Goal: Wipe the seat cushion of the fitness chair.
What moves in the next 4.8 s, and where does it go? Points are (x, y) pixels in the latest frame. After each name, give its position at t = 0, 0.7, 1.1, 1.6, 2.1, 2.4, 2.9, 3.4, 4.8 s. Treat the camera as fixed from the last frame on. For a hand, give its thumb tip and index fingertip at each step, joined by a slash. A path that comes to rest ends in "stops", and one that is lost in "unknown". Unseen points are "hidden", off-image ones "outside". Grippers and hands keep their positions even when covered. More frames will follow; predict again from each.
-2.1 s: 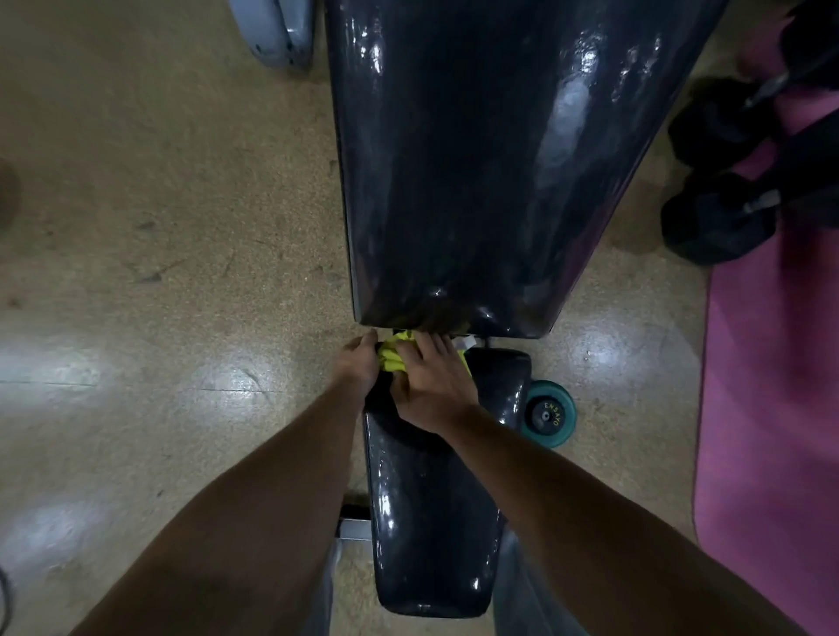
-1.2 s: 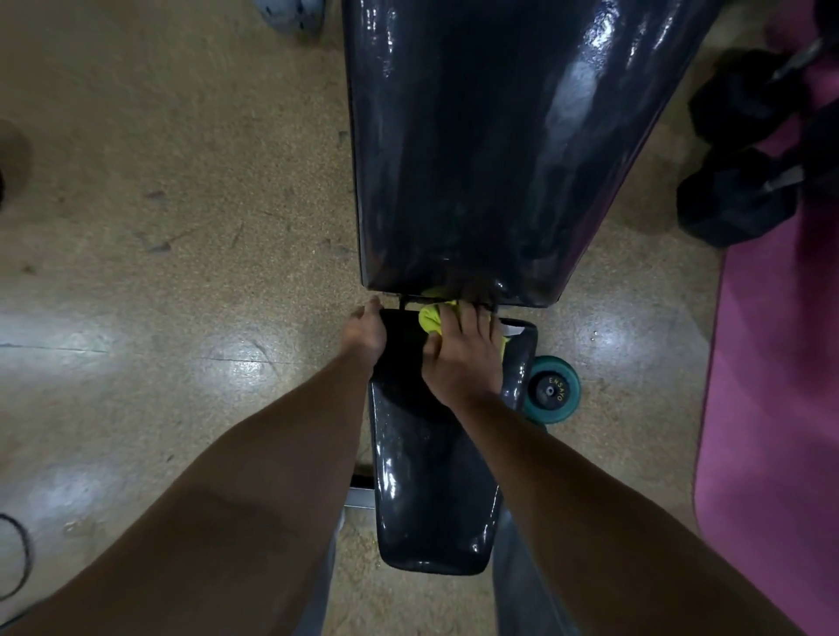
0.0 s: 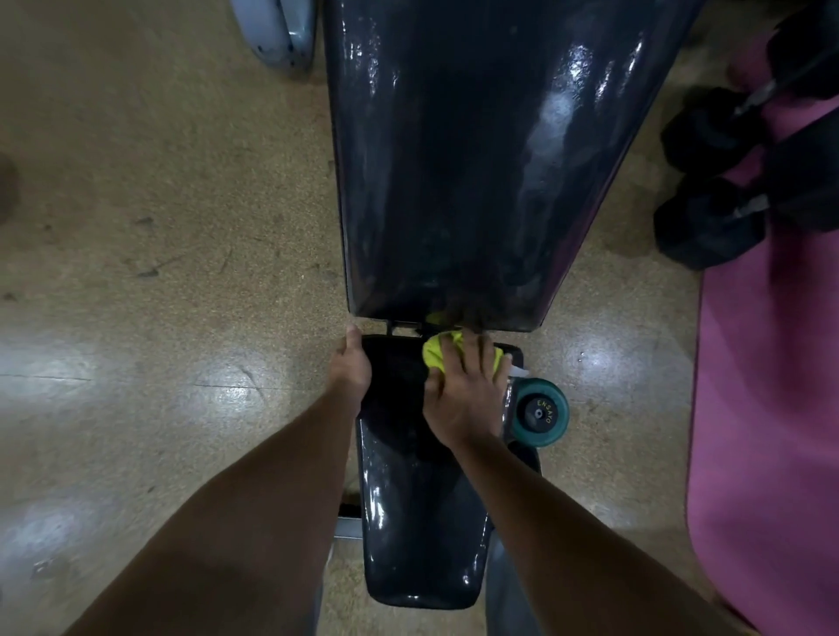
yellow cleaning cloth: (450, 351) (408, 352) (400, 350) (397, 374) (392, 418) (402, 402) (420, 414) (429, 426) (453, 429)
left hand: (349, 324)/(354, 337) (351, 330)/(356, 352) (356, 329)/(366, 346) (351, 328)/(358, 348) (351, 327)/(356, 345) (353, 331)/(358, 349) (355, 343)/(356, 360) (359, 352)/(364, 378) (360, 366)/(369, 383)
right hand: (436, 370)/(447, 340) (398, 376)/(405, 339) (395, 374)/(399, 341) (375, 408)/(384, 363) (376, 448)/(380, 408) (377, 436)/(386, 391) (406, 450)/(409, 402) (421, 463)/(420, 415) (440, 461)/(446, 414)

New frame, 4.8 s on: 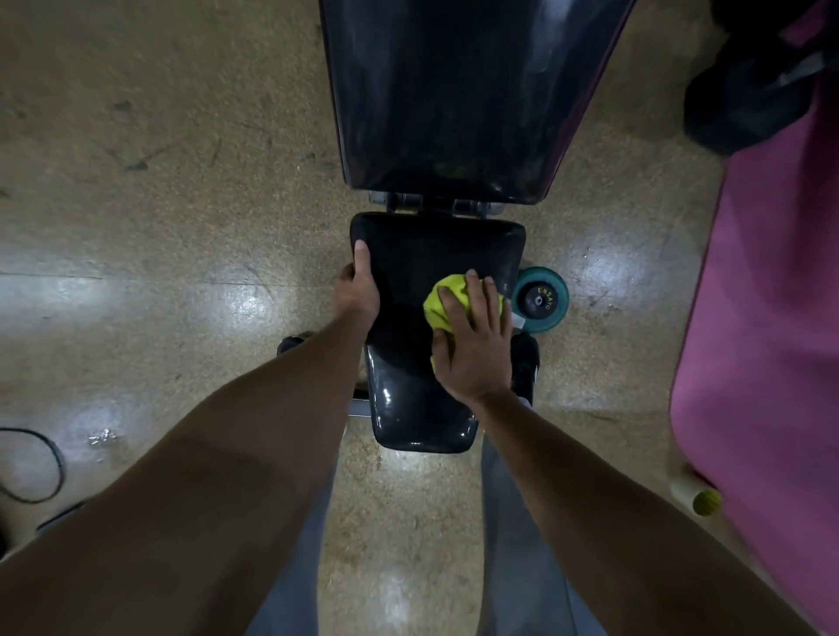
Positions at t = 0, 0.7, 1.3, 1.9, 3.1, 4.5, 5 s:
yellow cleaning cloth: (452, 303) (444, 332) (432, 305) (394, 354) (393, 383) (455, 386) (474, 333)
left hand: (359, 243)/(370, 265) (360, 246)/(372, 268) (361, 253)/(372, 277) (360, 249)/(368, 276) (362, 262)/(373, 277) stops
right hand: (439, 331)/(446, 290) (428, 365)/(438, 317) (415, 336)/(424, 292) (390, 388)/(386, 346) (387, 417)/(378, 379) (499, 346)/(498, 356) (520, 289)/(510, 307)

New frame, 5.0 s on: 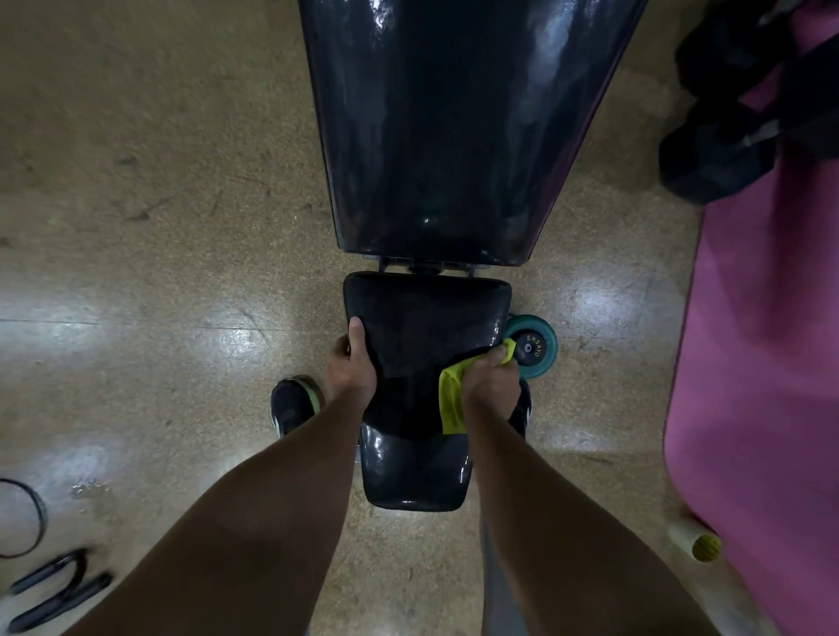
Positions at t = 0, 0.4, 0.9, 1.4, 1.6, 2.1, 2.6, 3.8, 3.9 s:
yellow cleaning cloth: (464, 387) (478, 347) (473, 318) (422, 301) (400, 300) (392, 312) (390, 297) (385, 421) (387, 430)
left hand: (353, 317)/(369, 336) (353, 319)/(366, 334) (353, 323)/(368, 336) (352, 319)/(364, 328) (345, 289)/(333, 281) (365, 292)/(351, 257) (370, 267)/(349, 267) (339, 412)/(360, 421) (339, 421)/(360, 426)
right hand: (507, 346)/(499, 361) (512, 302)/(509, 314) (455, 277)/(476, 289) (376, 279)/(391, 263) (356, 277)/(366, 267) (423, 281)/(424, 274) (426, 290)/(438, 275) stops

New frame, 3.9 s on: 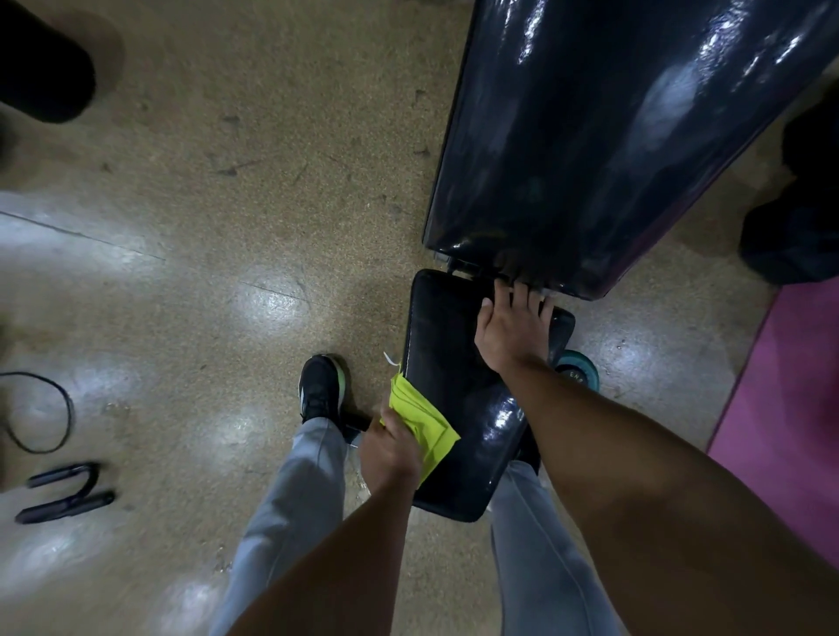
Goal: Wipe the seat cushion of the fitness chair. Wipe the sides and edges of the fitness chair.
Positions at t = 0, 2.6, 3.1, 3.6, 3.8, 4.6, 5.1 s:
yellow cleaning cloth: (422, 424) outside hidden hidden hidden hidden hidden
right hand: (491, 300)/(504, 288) outside unknown

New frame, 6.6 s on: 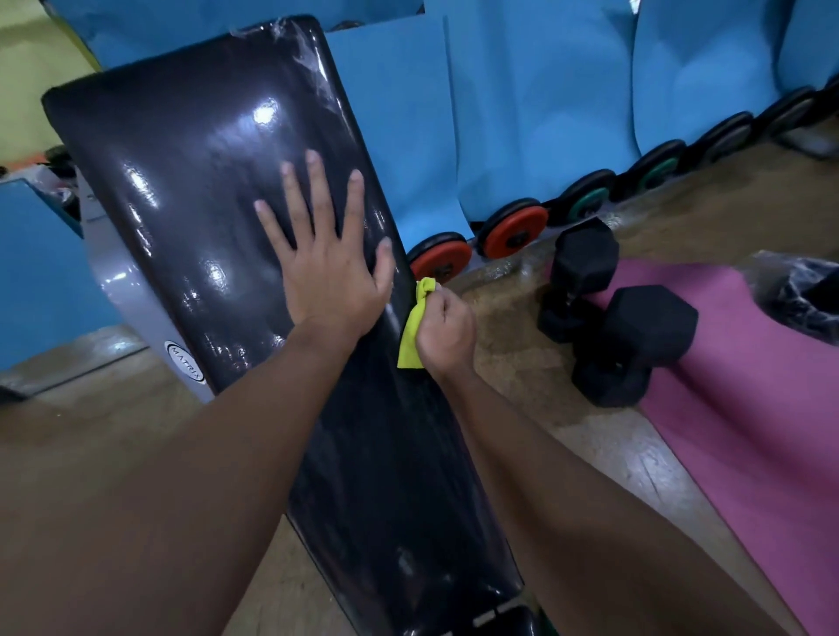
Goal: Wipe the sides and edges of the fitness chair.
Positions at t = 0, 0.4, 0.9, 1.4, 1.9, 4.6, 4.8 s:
yellow cleaning cloth: (414, 324) (431, 364) (457, 428) (479, 483) (498, 534) outside outside
left hand: (381, 238)/(349, 173) (412, 304)/(406, 255) (416, 307)/(407, 255) (445, 380)/(439, 333) (488, 468)/(481, 424) outside outside
right hand: (438, 291)/(428, 312) (452, 330)/(441, 352) (478, 402)/(474, 426) (493, 454)/(481, 471) (508, 503)/(496, 502) outside (333, 594)/(367, 612)

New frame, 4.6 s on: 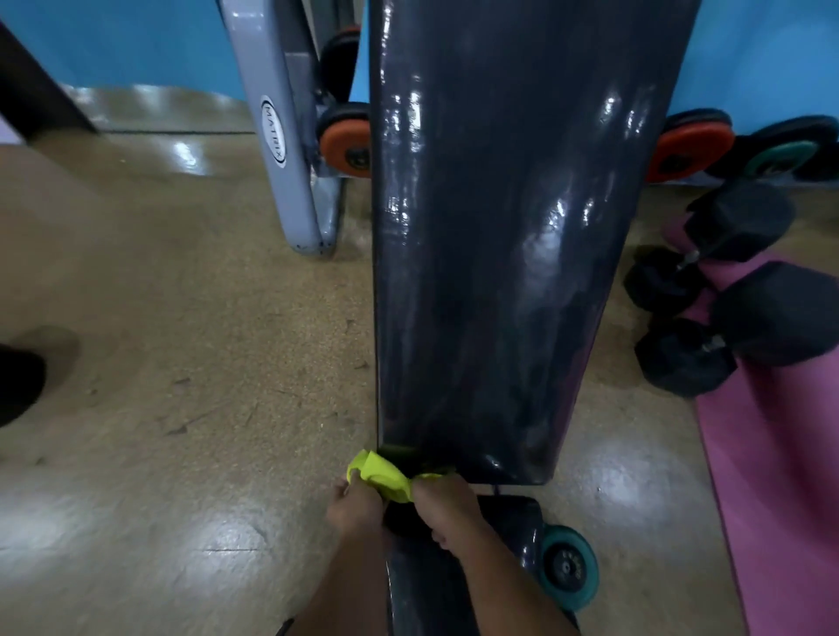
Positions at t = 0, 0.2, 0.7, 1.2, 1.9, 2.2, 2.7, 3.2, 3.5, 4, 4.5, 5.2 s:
yellow cleaning cloth: (385, 476) (396, 480) (380, 454) (377, 434) (374, 352) (366, 337) (366, 267) (375, 156) (377, 156) (380, 85) (378, 12) (371, 1)
left hand: (362, 476)/(368, 479) (363, 482)/(372, 477) (353, 422)/(359, 430) (370, 407)/(375, 427) (361, 345)/(370, 371) (365, 334)/(370, 352) (344, 241)/(365, 269) (365, 162)/(376, 158) (353, 134)/(376, 158) (368, 32)/(400, 105) outside/(395, 23) outside/(405, 16)
right hand: (416, 487)/(416, 501) (398, 375)/(426, 408) (500, 85)/(559, 12) (505, 78)/(566, 13) (506, 85)/(561, 21) (501, 86)/(558, 21) outside outside outside outside outside outside

